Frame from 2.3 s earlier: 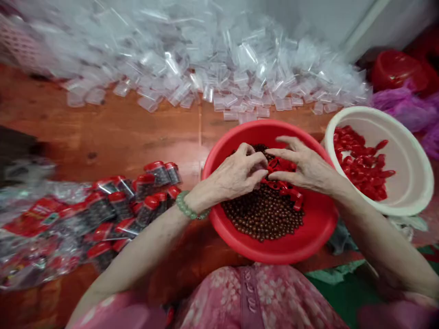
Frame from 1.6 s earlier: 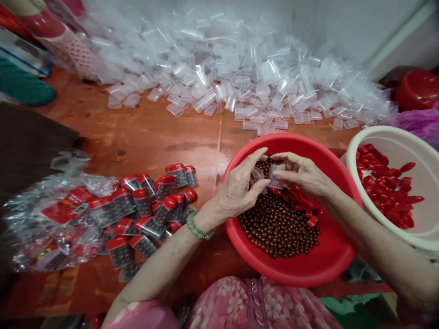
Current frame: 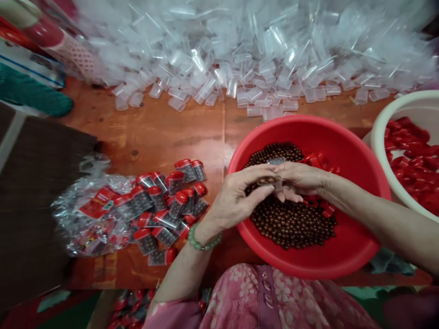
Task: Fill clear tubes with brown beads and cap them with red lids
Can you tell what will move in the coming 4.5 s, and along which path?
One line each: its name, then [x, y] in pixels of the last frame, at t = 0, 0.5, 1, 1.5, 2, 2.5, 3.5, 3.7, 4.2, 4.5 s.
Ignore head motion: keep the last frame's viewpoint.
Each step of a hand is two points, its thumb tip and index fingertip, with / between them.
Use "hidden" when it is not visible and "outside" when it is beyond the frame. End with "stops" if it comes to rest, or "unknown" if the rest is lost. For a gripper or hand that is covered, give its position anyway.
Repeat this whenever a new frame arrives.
clear plastic tube: [268, 182] [272, 180] [268, 181] [267, 176] [266, 183] [266, 183] [277, 200] [276, 200] [275, 196] [275, 193]
red lid: hidden hidden hidden hidden [289, 188] [287, 188] [291, 186] [290, 186] [281, 183] [280, 184]
left hand: [273, 184]/[281, 175] [278, 189]/[282, 183] [274, 190]/[276, 173] [273, 183]/[272, 175] [273, 192]/[277, 182] [272, 191]/[277, 182] [291, 211]/[292, 202] [291, 211]/[293, 202] [288, 207]/[290, 198] [283, 199]/[289, 194]
right hand: [265, 184]/[272, 190] [287, 175]/[279, 174] [278, 187]/[273, 179] [283, 179]/[287, 179] [295, 184]/[297, 189] [291, 192]/[292, 191] [293, 194]/[282, 183] [293, 191]/[281, 183] [290, 188]/[281, 177] [289, 189]/[279, 182]

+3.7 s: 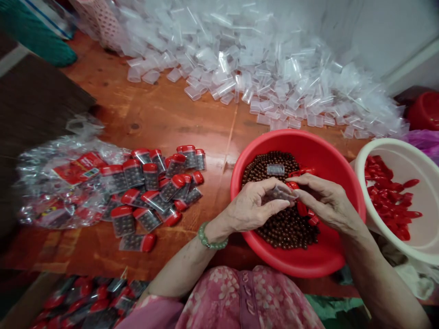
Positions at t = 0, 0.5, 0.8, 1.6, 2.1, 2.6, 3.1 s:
clear plastic tube: [281, 194] [280, 190] [279, 189] [277, 188] [272, 183] [271, 193] [272, 185]
red lid: [292, 186] [289, 179] [288, 179] [285, 178] [280, 175] [277, 186] [277, 179]
left hand: [293, 204]/[295, 198] [291, 200]/[293, 194] [286, 194]/[291, 192] [292, 195]/[288, 197] [286, 191]/[287, 189] [282, 197]/[281, 198] [290, 193]/[286, 196]
right hand: [294, 190]/[284, 182] [295, 184]/[290, 172] [294, 186]/[288, 177] [272, 198]/[279, 169] [275, 197]/[275, 172] [284, 188]/[275, 184] [285, 184]/[278, 176]

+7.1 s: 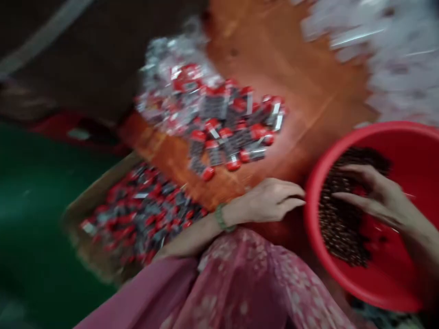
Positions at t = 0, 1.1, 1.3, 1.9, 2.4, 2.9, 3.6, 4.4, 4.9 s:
clear plastic tube: hidden [411, 180] [412, 174] [422, 157] [425, 176] [418, 169] [413, 153] [407, 160] [417, 159]
red lid: hidden hidden hidden hidden hidden hidden [432, 162] [438, 165] outside
left hand: [310, 203]/[310, 204] [438, 203]/[438, 168] [435, 192]/[424, 154] outside/[432, 161] outside [433, 193]/[435, 170] [437, 175]/[434, 152] [433, 179]/[438, 163] outside
right hand: [328, 188]/[332, 169] [435, 204]/[438, 171] outside outside/[438, 175] [391, 185]/[384, 187] [352, 186]/[362, 189] [437, 176]/[402, 182] outside/[437, 147] outside

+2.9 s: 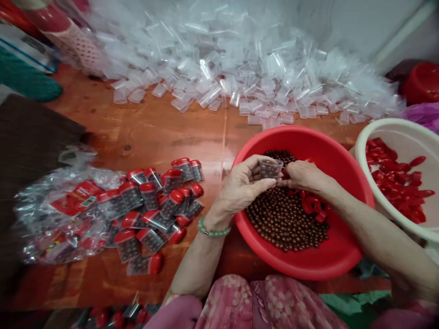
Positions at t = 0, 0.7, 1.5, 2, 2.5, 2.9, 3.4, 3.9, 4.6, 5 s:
clear plastic tube: [270, 169] [262, 161] [264, 166] [264, 164] [268, 168] [270, 169] [271, 172] [269, 170] [270, 171] [272, 174]
red lid: hidden [279, 156] [280, 158] [294, 150] [295, 148] [295, 151] [280, 157] [275, 155] [276, 160] [278, 162]
left hand: [281, 182]/[277, 165] [275, 171]/[270, 154] [277, 173]/[277, 159] [277, 172]/[277, 160] [276, 175]/[278, 166] [283, 177]/[283, 169] [282, 179]/[285, 171] [278, 176]/[279, 174] [279, 178]/[284, 173] [279, 180]/[283, 178]
right hand: [278, 183]/[287, 179] [283, 166]/[282, 174] [281, 156]/[276, 145] [292, 148]/[296, 143] [296, 148]/[298, 137] [294, 151]/[295, 141] [279, 159]/[285, 153] [275, 169]/[276, 156] [279, 161]/[272, 152] [280, 167]/[272, 155]

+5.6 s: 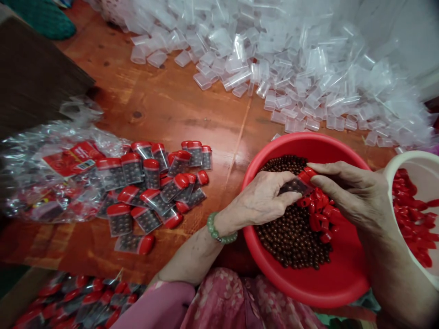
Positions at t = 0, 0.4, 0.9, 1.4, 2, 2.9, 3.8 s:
clear plastic tube: [296, 186] [295, 188] [294, 184] [293, 176] [335, 161] [287, 170] [132, 166]
red lid: [308, 176] [305, 176] [301, 172] [299, 165] [363, 150] [294, 154] [127, 152]
left hand: [302, 195]/[302, 196] [300, 194]/[300, 195] [303, 188]/[298, 192] [314, 185]/[307, 177] [302, 168]/[305, 163] [289, 186]/[296, 172] [290, 184]/[294, 174]
right hand: [309, 179]/[307, 165] [306, 185]/[302, 167] [280, 193]/[295, 155] [281, 187]/[291, 150] [301, 176]/[349, 134] [337, 170]/[328, 130] [312, 182]/[301, 181]

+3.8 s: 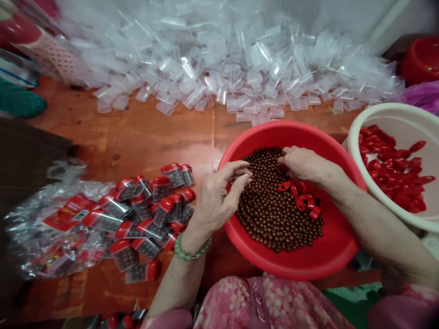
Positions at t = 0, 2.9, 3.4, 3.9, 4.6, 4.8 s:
bunch of empty clear tubes: [255, 116] [248, 128] [250, 126] [246, 125] [250, 123] [253, 123]
left hand: [249, 178]/[253, 167] [247, 140]/[249, 125] [249, 145]/[249, 125] [242, 134]/[242, 116] [251, 134]/[248, 120] [253, 128]/[252, 116]

